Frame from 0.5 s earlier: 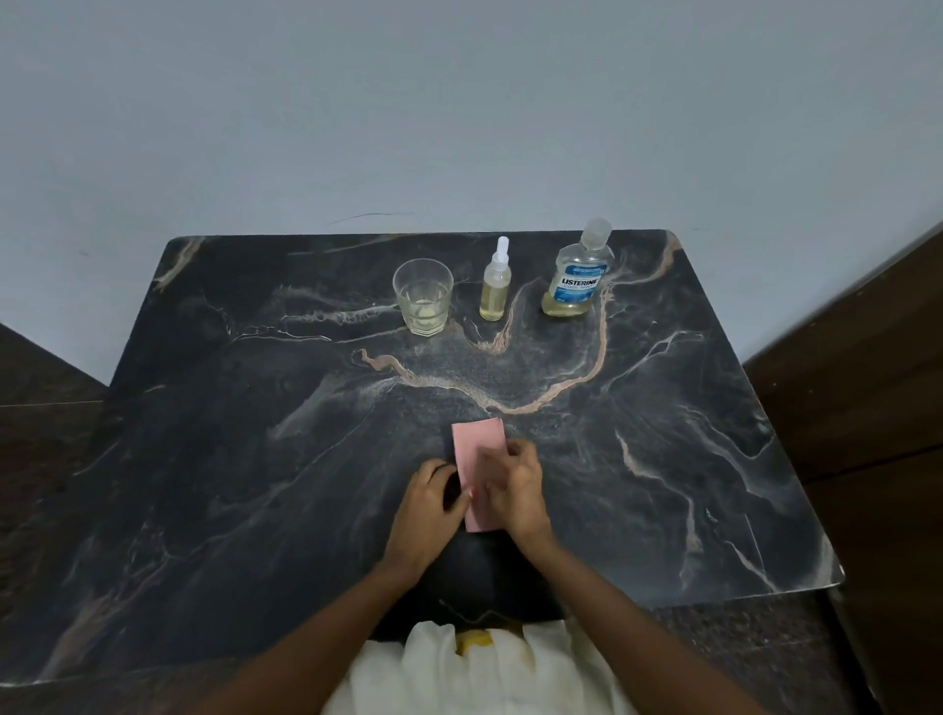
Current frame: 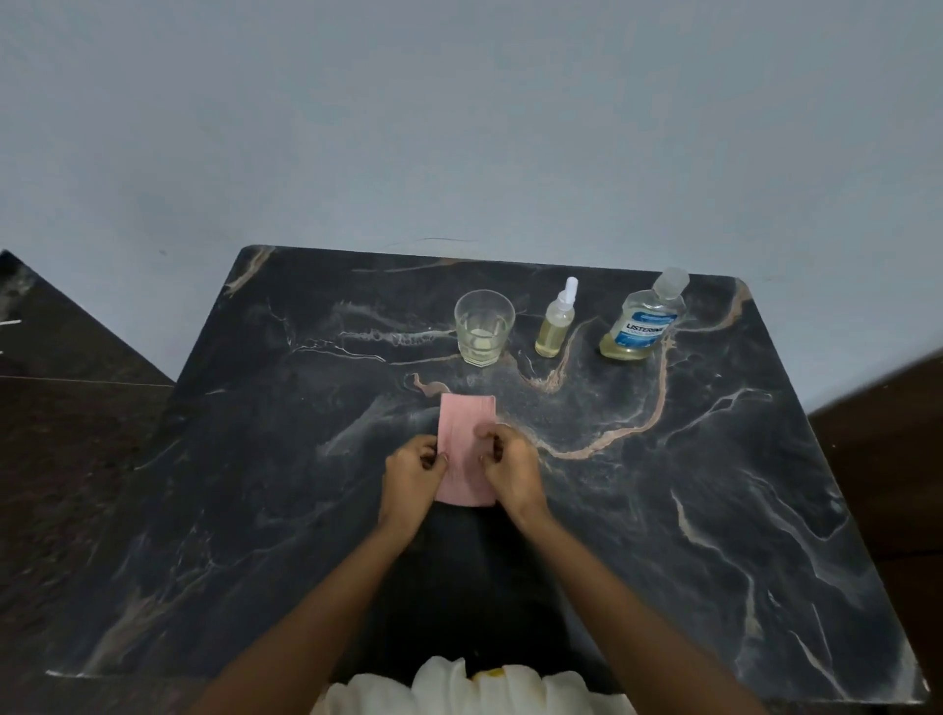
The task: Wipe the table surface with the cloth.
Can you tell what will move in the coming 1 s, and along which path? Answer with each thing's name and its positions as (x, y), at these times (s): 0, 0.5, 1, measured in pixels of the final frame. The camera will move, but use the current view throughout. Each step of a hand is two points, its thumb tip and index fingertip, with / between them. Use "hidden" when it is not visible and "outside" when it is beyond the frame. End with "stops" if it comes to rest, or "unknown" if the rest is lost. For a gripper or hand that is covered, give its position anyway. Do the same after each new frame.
pink folded cloth: (466, 450) (407, 352) (401, 344)
left hand: (441, 457)/(442, 445) (382, 356)/(380, 346) (376, 347)/(375, 341)
right hand: (488, 453)/(477, 433) (430, 365)/(423, 346) (424, 358)/(420, 343)

